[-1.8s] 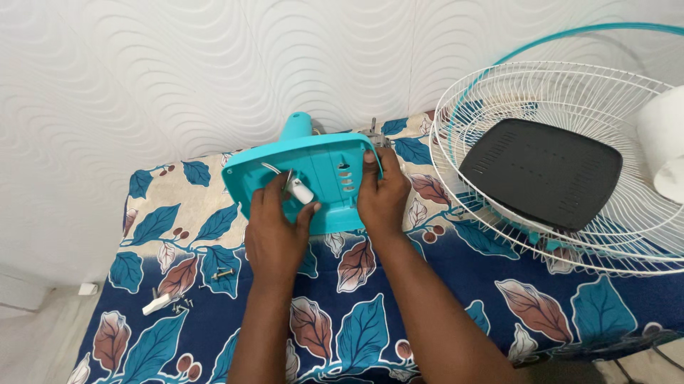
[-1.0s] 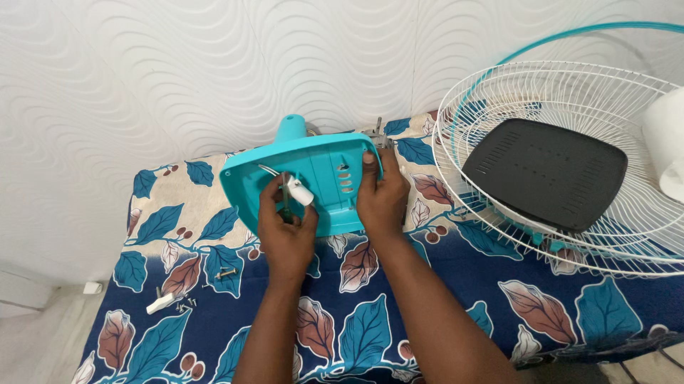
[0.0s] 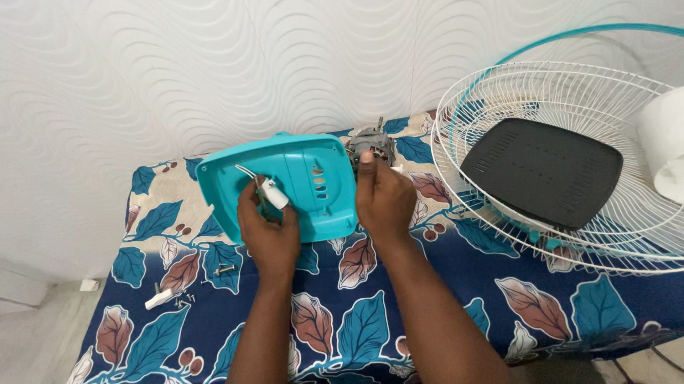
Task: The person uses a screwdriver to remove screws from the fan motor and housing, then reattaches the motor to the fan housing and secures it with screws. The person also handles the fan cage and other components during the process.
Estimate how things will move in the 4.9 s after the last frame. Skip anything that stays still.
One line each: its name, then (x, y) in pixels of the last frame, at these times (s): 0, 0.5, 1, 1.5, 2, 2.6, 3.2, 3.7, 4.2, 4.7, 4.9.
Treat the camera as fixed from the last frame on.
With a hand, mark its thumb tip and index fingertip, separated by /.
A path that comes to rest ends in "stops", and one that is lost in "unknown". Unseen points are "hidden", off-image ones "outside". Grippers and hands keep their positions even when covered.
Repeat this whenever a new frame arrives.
teal plastic fan base: (278, 189) (290, 187) (292, 187) (294, 188) (297, 183) (298, 180) (295, 185) stops
black push-button switch block: (395, 206) (390, 205) (386, 205) (387, 199) (345, 194) (333, 190) (337, 194) (336, 183) stops
green-handled screwdriver: (264, 204) (276, 205) (286, 206) (289, 204) (292, 205) (289, 203) (297, 212) (314, 212) (319, 212) stops
left hand: (287, 206)/(257, 179) (307, 200)/(271, 177) (311, 209)/(274, 176) (316, 212)/(274, 173) (319, 209)/(272, 171) (310, 199)/(265, 180) (318, 203)/(299, 197) (330, 203)/(321, 180) (335, 208)/(325, 180) (335, 208)/(322, 181) (338, 211)/(324, 186)
right hand: (364, 155)/(365, 175) (373, 175)/(385, 188) (373, 215)/(385, 192) (387, 202)/(394, 196) (351, 206)/(356, 192) (331, 208)/(338, 175) (327, 208)/(354, 173) (336, 202)/(342, 170) (340, 195)/(339, 165) (339, 193)/(337, 164) (340, 194)/(350, 172)

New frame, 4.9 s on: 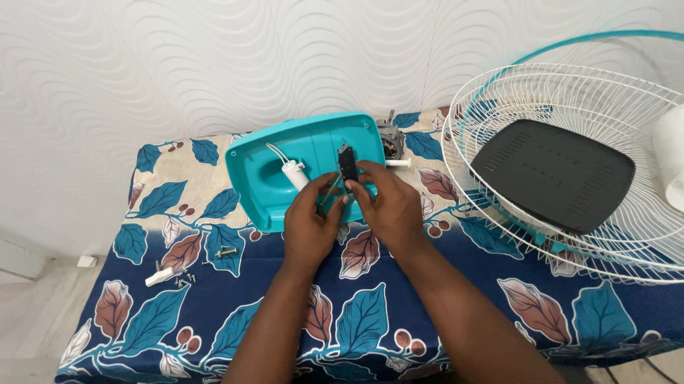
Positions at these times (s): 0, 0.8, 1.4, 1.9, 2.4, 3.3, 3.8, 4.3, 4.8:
green-handled screwdriver: (327, 197) (328, 200) (325, 202) (327, 202) (323, 208) (296, 269) stops
small metal screw: hidden hidden hidden hidden hidden hidden hidden (185, 273) (289, 201)
left hand: (346, 199)/(334, 174) (351, 202)/(341, 198) (350, 203)/(341, 203) (349, 203)/(340, 203) (337, 200)/(332, 203) (232, 239)/(214, 234) (179, 251)/(177, 243) (206, 268)/(200, 264) (287, 204)/(276, 202)
right hand: (349, 183)/(360, 161) (353, 182)/(359, 169) (358, 179)/(379, 163) (354, 178)/(390, 150) stops

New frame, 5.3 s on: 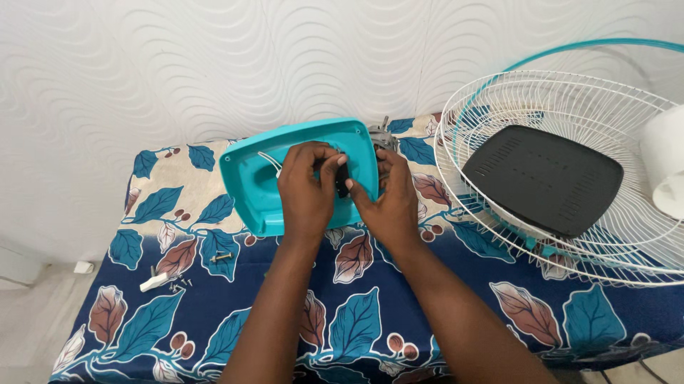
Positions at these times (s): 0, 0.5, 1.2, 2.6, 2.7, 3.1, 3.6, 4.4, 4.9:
left hand: (339, 156)/(332, 155) (345, 148)/(335, 154) (341, 153)/(332, 155) (337, 150)/(328, 154) (338, 151)/(331, 152) (335, 159)/(337, 142) (337, 158)/(337, 138) (338, 156)/(332, 148) (340, 155)/(333, 156)

